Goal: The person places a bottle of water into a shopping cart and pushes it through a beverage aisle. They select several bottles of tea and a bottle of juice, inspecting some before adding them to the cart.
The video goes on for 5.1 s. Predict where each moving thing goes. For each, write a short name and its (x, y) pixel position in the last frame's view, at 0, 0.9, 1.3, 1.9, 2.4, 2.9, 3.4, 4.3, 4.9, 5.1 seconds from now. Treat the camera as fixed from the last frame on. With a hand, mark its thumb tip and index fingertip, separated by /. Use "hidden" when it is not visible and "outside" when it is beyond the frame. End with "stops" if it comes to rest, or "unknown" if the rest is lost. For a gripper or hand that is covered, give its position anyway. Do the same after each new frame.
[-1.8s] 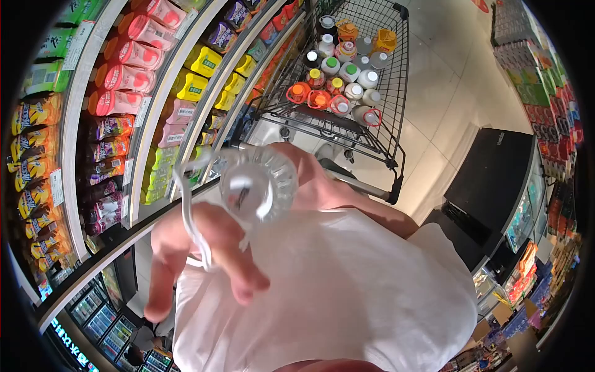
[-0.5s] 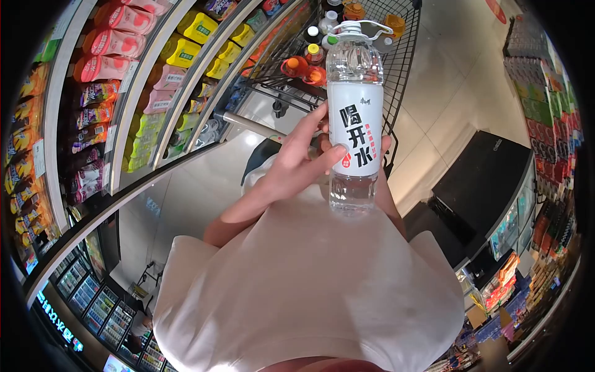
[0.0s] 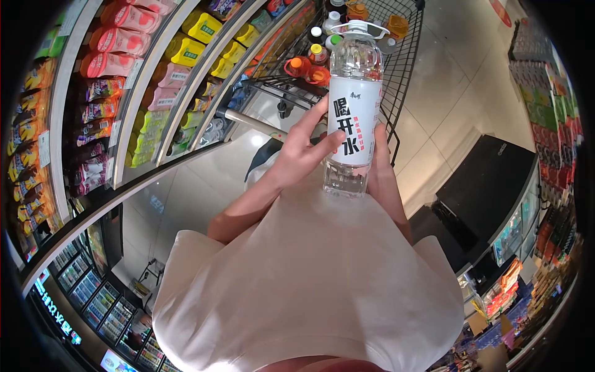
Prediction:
clear water bottle with white label and handle: (353, 113) (367, 134) (370, 121) (383, 101) (405, 104) (413, 113) (406, 108) (362, 72) (421, 27) outside
black wire shopping cart: (327, 68) (348, 64) (354, 51) (363, 39) (359, 23) (347, 11) outside outside stops
left hand: (340, 134)/(333, 95) (246, 84)/(232, 77) (254, 65)/(240, 58) (266, 41)/(255, 32) (272, 31)/(263, 21) (277, 28)/(273, 18) (277, 22)/(274, 13) (299, 28)/(329, 35) (317, 1)/outside (288, 12)/outside
right hand: (385, 121)/(342, 110) (398, 131)/(360, 123) (401, 119)/(366, 108) (411, 95)/(380, 83) (419, 83)/(388, 75) (421, 86)/(390, 76) (415, 68)/(387, 62) outside unknown

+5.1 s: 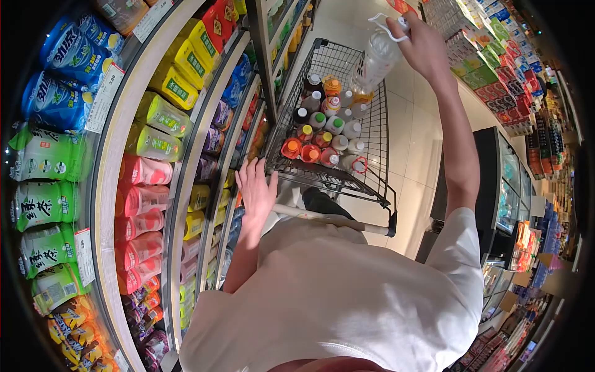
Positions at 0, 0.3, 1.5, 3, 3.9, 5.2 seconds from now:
clear water bottle with white label and handle: (379, 56) (357, 52) (363, 6) stops
black wire shopping cart: (330, 130) (333, 120) (330, 115) (353, 98) (383, 68) (356, 36)
left hand: (276, 174)/(264, 159) (276, 177)/(268, 167) (276, 173)/(268, 164) (303, 135)/(296, 125) (320, 100)/(314, 93) (323, 56)/(316, 50)
right hand: (385, 23)/(403, 29) (365, 29)/(377, 32) (350, 113)/(357, 92) (392, 169)/(396, 164) (401, 138)/(403, 134) (396, 90)/(398, 89)

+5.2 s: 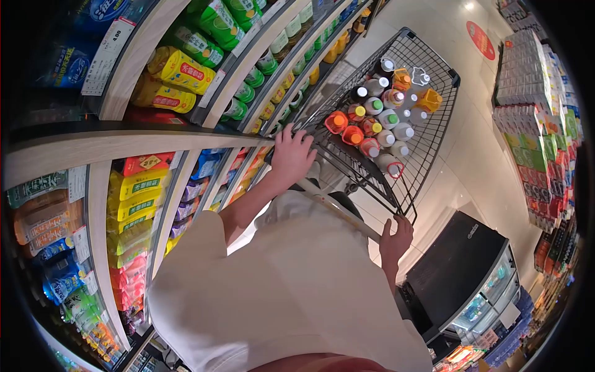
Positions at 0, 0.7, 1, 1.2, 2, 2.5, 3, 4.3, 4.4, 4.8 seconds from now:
black wire shopping cart: (381, 126) (398, 90) (412, 74) (420, 67) (433, 59) (434, 57) (432, 58) (430, 59) (430, 60) (422, 57)
left hand: (314, 152)/(310, 139) (349, 117)/(342, 105) (362, 103)/(355, 90) (370, 93)/(362, 82) (385, 73)/(379, 65) (303, 52)/(281, 42) (282, 51)/(267, 48) (273, 67)/(260, 60) (273, 67)/(260, 61) (275, 68)/(261, 65)
right hand: (389, 221)/(395, 217) (423, 182)/(425, 180) (435, 166)/(436, 164) (441, 158)/(441, 156) (424, 130)/(424, 122) (406, 108)/(404, 97) (403, 109)/(401, 101) stops

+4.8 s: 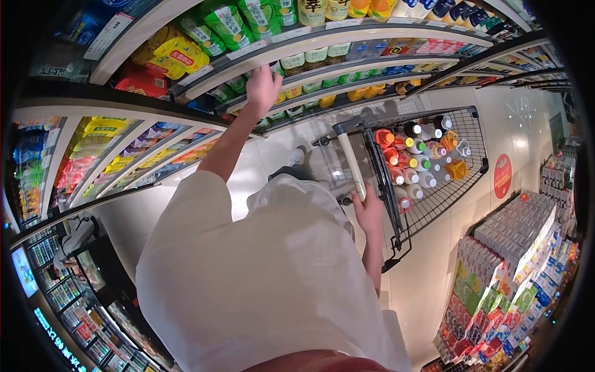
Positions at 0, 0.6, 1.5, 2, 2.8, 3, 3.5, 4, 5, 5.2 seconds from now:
black wire shopping cart: (418, 166) (413, 155) (416, 153) (427, 146) (429, 137) (426, 135) stops
green tea bottle with pale label and white cap: (293, 64) (293, 64) hidden hidden hidden hidden (291, 72) (294, 95) (345, 110) (352, 124)
left hand: (278, 73)/(268, 62) (273, 76)/(267, 73) (295, 70)/(287, 68) (297, 61)/(292, 60) (294, 64)/(288, 62) (293, 67)/(284, 65) (301, 75)/(291, 64) (297, 90)/(292, 75) (309, 96)/(335, 64) (320, 106)/(340, 78)
right hand: (354, 193)/(362, 183) (353, 188)/(361, 182) (353, 187)/(370, 176) (360, 182)/(371, 173) (360, 143)/(360, 142) (358, 142)/(356, 144) (358, 144)/(361, 148) (340, 140)/(352, 108) (389, 123)/(312, 138) (381, 126)/(315, 135)

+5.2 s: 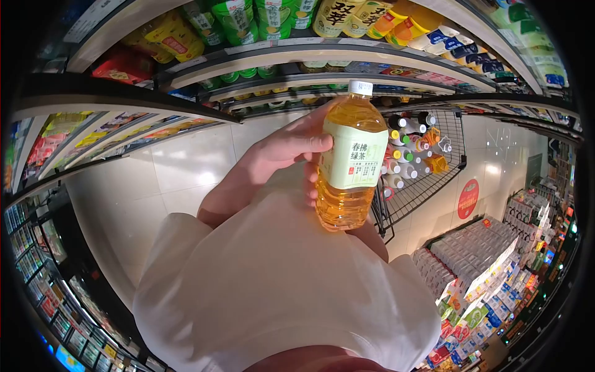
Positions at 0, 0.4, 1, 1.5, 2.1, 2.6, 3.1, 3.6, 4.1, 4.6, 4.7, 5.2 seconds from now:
black wire shopping cart: (404, 158) (404, 158) (419, 160) (419, 158) (419, 152) (417, 152) (416, 153) (415, 153) (410, 154) stops
green tea bottle with pale label and white cap: (351, 158) (337, 152) (409, 189) (390, 177) (390, 175) (391, 174) (391, 138) (368, 137) (374, 135) stops
left hand: (328, 143)/(349, 104) (349, 136)/(353, 115) (351, 148)/(354, 136) (348, 143)/(353, 134) (347, 140)/(352, 131) (347, 139)/(351, 130) (346, 139)/(349, 129) (347, 138)/(350, 129) (321, 93)/(316, 68) (328, 58)/(324, 46) (328, 58)/(324, 46) (321, 71)/(317, 45)
right hand: (376, 158)/(309, 155) (372, 161)/(346, 138) (416, 183)/(418, 190) (396, 169)/(402, 185) (389, 169)/(407, 183) (394, 168)/(410, 181) (388, 143)/(413, 130) (370, 142)/(381, 133) (375, 143)/(388, 135) (362, 153)/(379, 141) (358, 154)/(374, 142) (357, 153)/(369, 142)

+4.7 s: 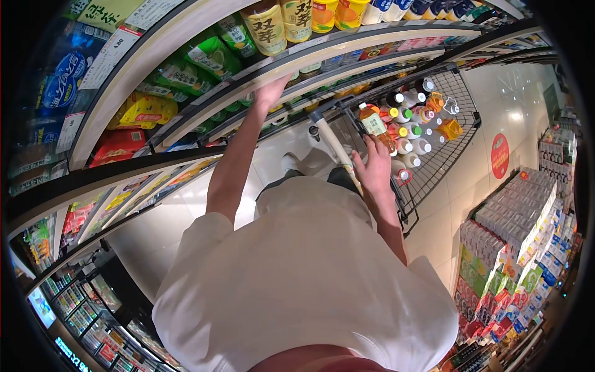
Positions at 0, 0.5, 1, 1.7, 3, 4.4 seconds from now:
black wire shopping cart: (409, 135) (408, 135) (407, 136) (425, 137) (418, 137) (420, 136)
green tea bottle with pale label and white cap: (289, 77) (289, 79) (289, 97) (393, 139) (424, 161) (403, 127)
left hand: (294, 69)/(287, 58) (292, 84)/(278, 61) (289, 111)/(279, 81) (356, 145)/(354, 117) (344, 138)/(348, 132) (345, 138)/(346, 132)
right hand: (355, 153)/(368, 135) (354, 151)/(365, 137) (355, 149)/(365, 136) (382, 163)/(407, 138) (412, 163)/(419, 165) (400, 149)/(416, 137)

